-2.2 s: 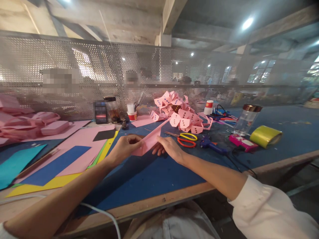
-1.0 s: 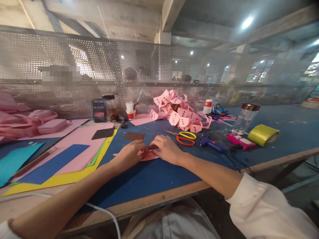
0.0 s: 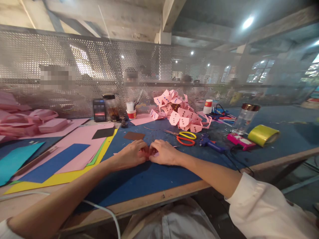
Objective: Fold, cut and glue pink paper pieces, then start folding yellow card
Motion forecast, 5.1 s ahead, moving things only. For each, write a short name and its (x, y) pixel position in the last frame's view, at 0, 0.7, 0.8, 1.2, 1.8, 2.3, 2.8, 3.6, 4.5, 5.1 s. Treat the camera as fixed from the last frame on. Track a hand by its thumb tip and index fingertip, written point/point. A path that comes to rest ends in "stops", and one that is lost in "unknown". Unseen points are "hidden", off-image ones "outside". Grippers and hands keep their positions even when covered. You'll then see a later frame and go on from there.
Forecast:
left hand: (146, 155)/(146, 155) (145, 155)/(146, 154) (145, 155)/(146, 154) (141, 158)/(147, 154) (137, 159)/(147, 154) (148, 157)/(145, 156) (145, 157)/(146, 157) (146, 157)/(146, 156) (138, 160)/(147, 156) (137, 159)/(145, 157)
right hand: (150, 158)/(151, 153) (151, 159)/(151, 153) (151, 158)/(151, 153) (155, 159)/(151, 154) (160, 157)/(150, 155) (154, 157)/(150, 153) (153, 156)/(151, 153) (153, 158)/(151, 154) (157, 158)/(150, 154) (158, 156)/(148, 158)

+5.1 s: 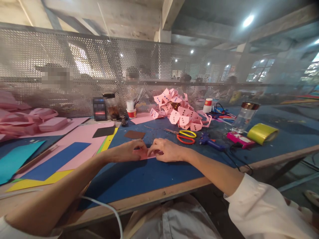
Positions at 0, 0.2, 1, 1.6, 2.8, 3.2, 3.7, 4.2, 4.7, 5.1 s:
folded pink paper piece: (148, 155) (148, 155) (149, 155) (149, 155) (150, 153) (148, 152) (147, 150) (144, 140) (143, 138) (142, 138)
left hand: (138, 157)/(146, 155) (142, 156)/(145, 156) (146, 155)/(146, 155) (147, 154)/(146, 155) (141, 156)/(146, 154) (144, 148)/(147, 147) (143, 146)/(144, 148) (137, 139)/(138, 140) stops
right hand: (159, 154)/(149, 156) (159, 154)/(150, 158) (157, 154)/(152, 158) (153, 156)/(151, 154) (157, 146)/(156, 147) (156, 146)/(157, 146) (159, 137)/(158, 138) (182, 131)/(181, 130) (181, 136)/(181, 131) (184, 139)/(183, 131)

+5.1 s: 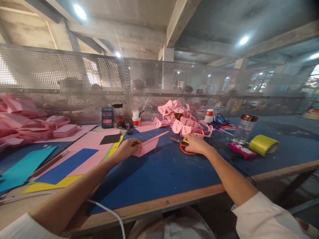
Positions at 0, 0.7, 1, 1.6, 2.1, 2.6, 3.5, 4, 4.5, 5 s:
folded pink paper piece: (147, 146) (137, 141) (136, 139) (136, 134) (137, 133) (141, 135) stops
red and yellow handled scissors: (182, 143) (176, 143) (172, 141) (162, 150) (163, 150) (161, 152) stops
left hand: (141, 145)/(142, 147) (133, 140)/(132, 142) (132, 139)/(131, 141) (131, 136)/(131, 137) (132, 135)/(132, 136) (135, 136)/(135, 138) stops
right hand: (187, 148)/(186, 140) (173, 147)/(173, 145) (170, 147)/(166, 146) (163, 155)/(167, 156) (162, 155)/(168, 157) (161, 157)/(166, 158) stops

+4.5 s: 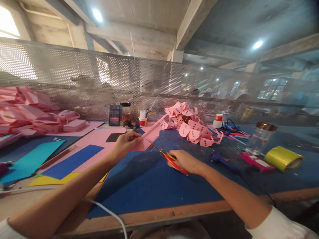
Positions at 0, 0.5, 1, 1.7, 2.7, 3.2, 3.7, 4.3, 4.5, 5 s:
red and yellow handled scissors: (168, 157) (168, 157) (168, 157) (168, 157) (168, 156) (167, 156) (167, 156) (180, 146) (184, 143) (184, 144)
right hand: (168, 163)/(173, 164) (168, 163)/(172, 164) (168, 164)/(172, 164) (169, 163)/(171, 164) (169, 160)/(171, 164) (168, 159)/(172, 163) (169, 162)/(171, 162) (180, 150)/(182, 151) (184, 146)/(187, 146) (184, 147)/(186, 147)

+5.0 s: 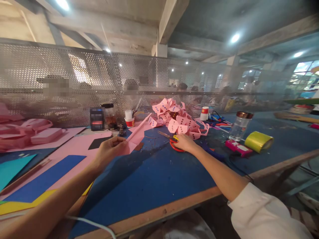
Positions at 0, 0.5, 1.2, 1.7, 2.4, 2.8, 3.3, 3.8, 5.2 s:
folded pink paper piece: (134, 139) (134, 141) (134, 142) (135, 142) (141, 148) (142, 151) (139, 153) (142, 159) (148, 162)
left hand: (128, 142)/(127, 143) (129, 142)/(128, 144) (130, 143)/(128, 144) (130, 144)/(129, 144) (135, 148)/(134, 150) (135, 149)/(135, 152) (134, 150)/(134, 154) (138, 154)/(138, 158) (142, 160)/(141, 163)
right hand: (174, 143)/(176, 143) (172, 144)/(177, 143) (173, 144)/(177, 142) (173, 142)/(175, 140) (157, 151)/(154, 151) (155, 160)/(153, 160) (156, 162)/(152, 162) (155, 160)/(151, 158) (153, 163)/(154, 167)

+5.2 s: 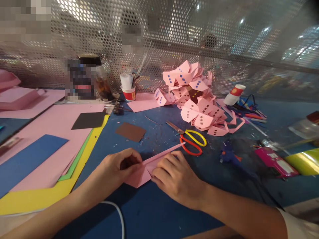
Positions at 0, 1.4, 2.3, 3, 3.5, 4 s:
left hand: (141, 164)/(139, 165) (146, 166)/(146, 171) (148, 164)/(149, 166) (147, 163)/(148, 166) stops
right hand: (156, 176)/(157, 177) (158, 170)/(158, 173) (157, 168)/(158, 171) (159, 167)/(160, 171) (159, 167)/(160, 171) (159, 170)/(153, 172)

